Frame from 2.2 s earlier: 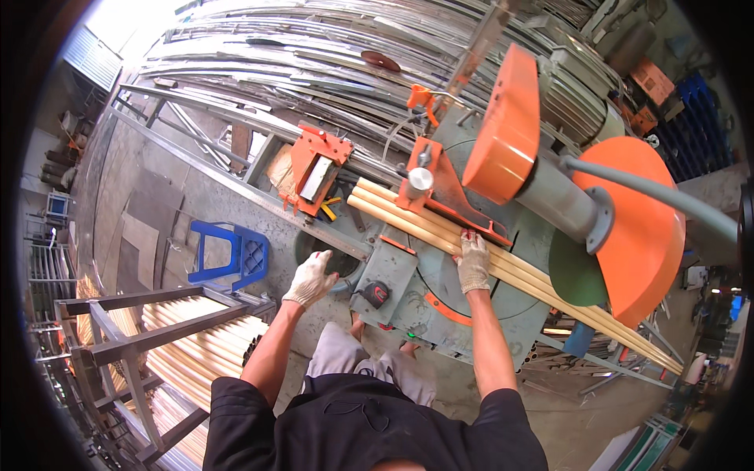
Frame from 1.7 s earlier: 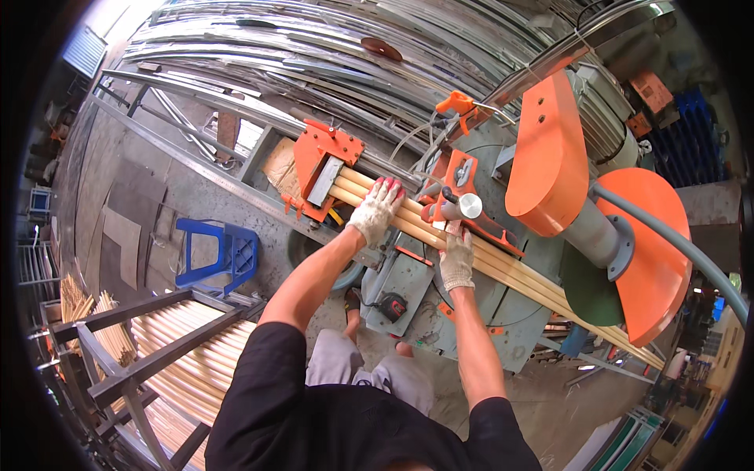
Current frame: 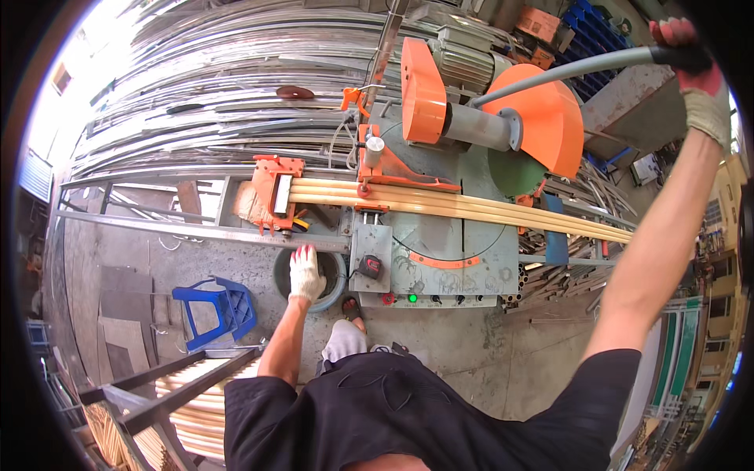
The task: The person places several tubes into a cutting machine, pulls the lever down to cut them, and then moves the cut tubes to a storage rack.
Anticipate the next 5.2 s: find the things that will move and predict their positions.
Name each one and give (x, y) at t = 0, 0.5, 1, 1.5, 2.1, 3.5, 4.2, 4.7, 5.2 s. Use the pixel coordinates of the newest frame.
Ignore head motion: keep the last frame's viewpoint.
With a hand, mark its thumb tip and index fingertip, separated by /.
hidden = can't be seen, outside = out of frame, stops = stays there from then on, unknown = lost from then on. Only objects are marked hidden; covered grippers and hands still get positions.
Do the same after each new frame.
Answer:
orange chop saw head with grey lever: hidden (475, 164) (448, 181) (447, 183) (451, 181) (440, 185) (441, 183) (483, 141) (488, 115)
left hand: (319, 275)/(311, 245) (415, 300)/(419, 273) (519, 382)/(527, 365) (517, 383)/(523, 368) (516, 383)/(520, 372) (495, 390)/(502, 378) (483, 391)/(492, 379) (343, 263)/(338, 238) (317, 207)/(326, 183)

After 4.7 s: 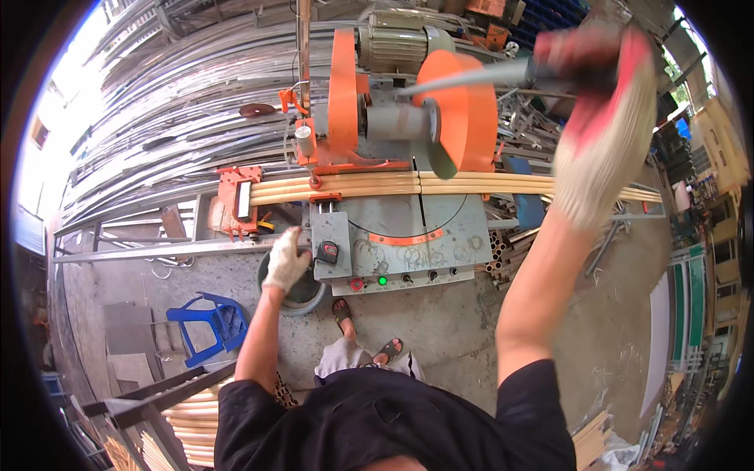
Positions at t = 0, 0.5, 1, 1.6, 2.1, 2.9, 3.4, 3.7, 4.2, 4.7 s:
short beige tube bundle: (336, 186) (343, 190) (340, 192) (346, 199) (264, 309) (276, 298) (301, 404) (315, 449) (227, 443) (237, 447)
orange chop saw head with grey lever: (418, 108) (417, 84) stops
left hand: (310, 251)/(303, 227) (289, 205)/(295, 182) (291, 211)/(296, 188) (293, 212)/(295, 204) (232, 377)/(223, 365) (269, 302)/(266, 300) (323, 442)/(310, 443) outside (255, 428)/(262, 441) (263, 432)/(261, 447)

